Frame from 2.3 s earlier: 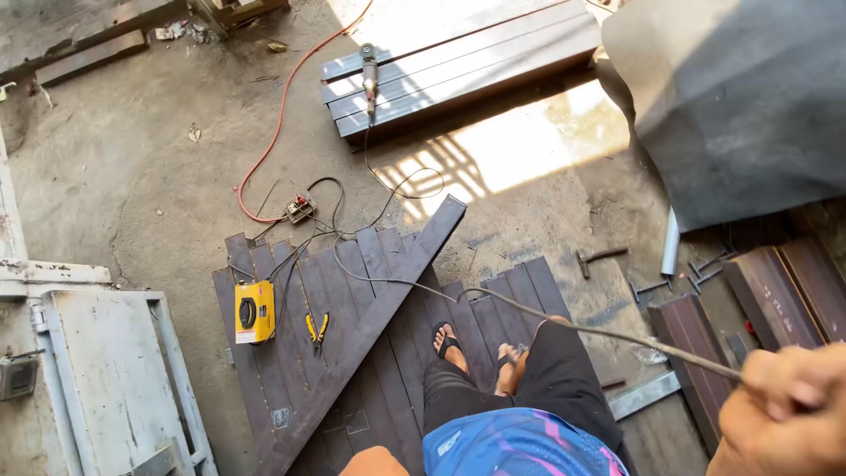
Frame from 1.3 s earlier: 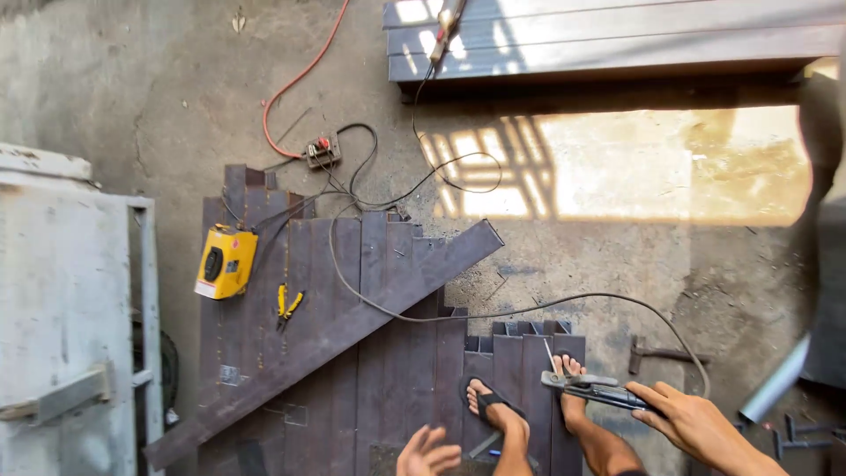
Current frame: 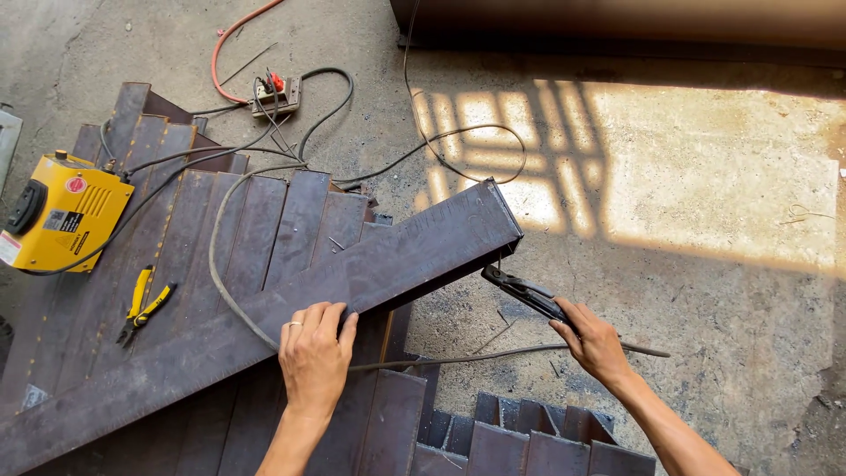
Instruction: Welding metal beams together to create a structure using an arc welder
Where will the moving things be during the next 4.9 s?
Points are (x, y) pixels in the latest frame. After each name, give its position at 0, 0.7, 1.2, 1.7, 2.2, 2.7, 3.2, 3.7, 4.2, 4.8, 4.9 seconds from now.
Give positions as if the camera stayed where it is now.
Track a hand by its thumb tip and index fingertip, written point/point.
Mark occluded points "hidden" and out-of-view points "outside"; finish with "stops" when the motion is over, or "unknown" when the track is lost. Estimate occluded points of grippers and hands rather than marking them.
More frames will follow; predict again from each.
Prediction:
long rectangular steel beam: (258, 331) (258, 331) (258, 331) (258, 331) (258, 331) (258, 331) (258, 331) (268, 312) stops
left hand: (354, 317)/(343, 309) (354, 317)/(342, 309) (353, 315)/(342, 308) (353, 316)/(342, 309) (351, 315)/(342, 308) (350, 313)/(341, 307) (350, 315)/(341, 309) (355, 315)/(342, 326) (348, 308)/(343, 326) (358, 315)/(347, 319) (358, 315)/(347, 318)
right hand: (554, 325)/(555, 300) (548, 322)/(552, 298) (539, 325)/(545, 301) (539, 324)/(543, 300) (538, 323)/(544, 301) (539, 322)/(544, 300) (539, 321)/(544, 300) (538, 333)/(542, 306) (543, 327)/(549, 305) (539, 317)/(547, 301) (538, 318)/(547, 304)

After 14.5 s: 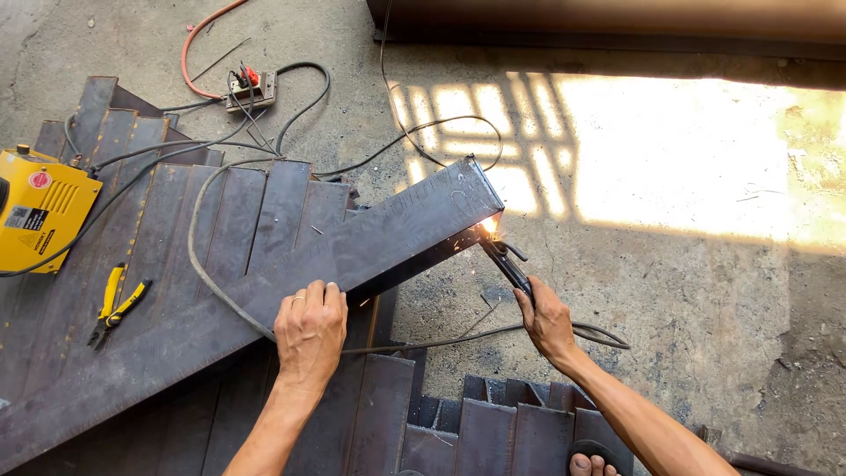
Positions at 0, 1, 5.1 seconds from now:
long rectangular steel beam: (243, 311) (242, 310) (262, 316)

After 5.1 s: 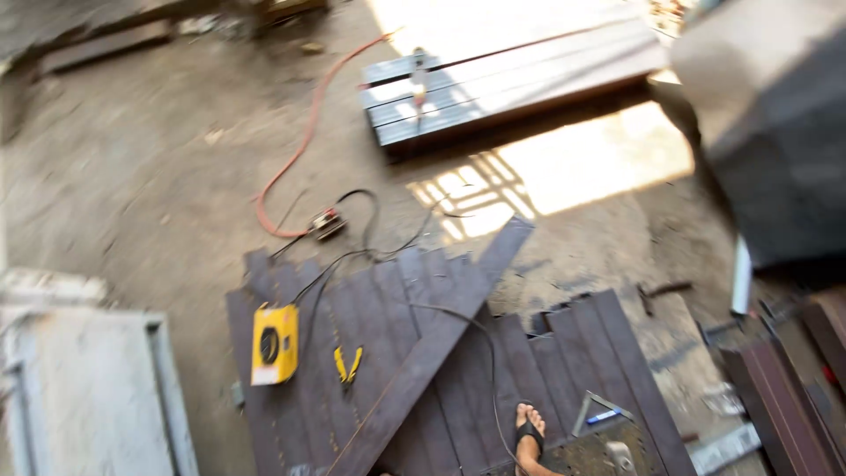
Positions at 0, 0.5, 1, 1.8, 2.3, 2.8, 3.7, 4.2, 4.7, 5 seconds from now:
welding electrode holder: hidden (686, 396) (727, 297) outside outside outside outside outside (668, 306) (600, 307)
long rectangular steel beam: (426, 364) (426, 364) (426, 364) (426, 364) (426, 364) (426, 364) (426, 364) (426, 364) (426, 364) (424, 338)
long welding electrode rod: hidden (495, 368) (603, 271) (824, 258) (780, 268) (722, 286) (747, 207) (743, 261) (611, 281) (560, 276)

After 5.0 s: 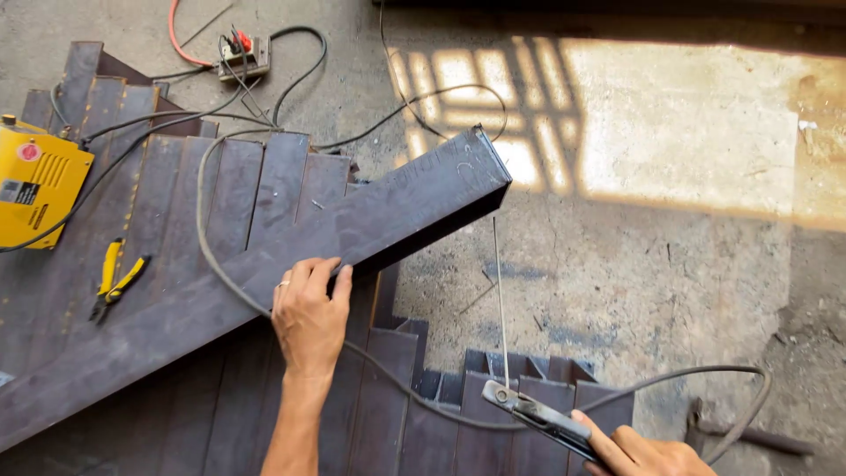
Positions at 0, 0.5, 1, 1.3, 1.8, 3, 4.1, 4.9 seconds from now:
welding electrode holder: (545, 418) (528, 372) (524, 365) (523, 365) (521, 368) (513, 387) (522, 366) (520, 362)
long rectangular steel beam: (258, 288) (248, 300) stops
long welding electrode rod: (501, 301) (493, 282) (494, 280) (495, 280) (492, 282) (473, 293) (493, 281) (493, 280)
left hand: (345, 273)/(337, 265) (337, 274)/(331, 279) stops
right hand: (591, 455)/(581, 413) (554, 403)/(558, 376) (548, 400)/(552, 370) (545, 401)/(551, 372) (545, 400)/(547, 369) (542, 419)/(539, 385) (545, 399)/(547, 367) (543, 397)/(548, 366)

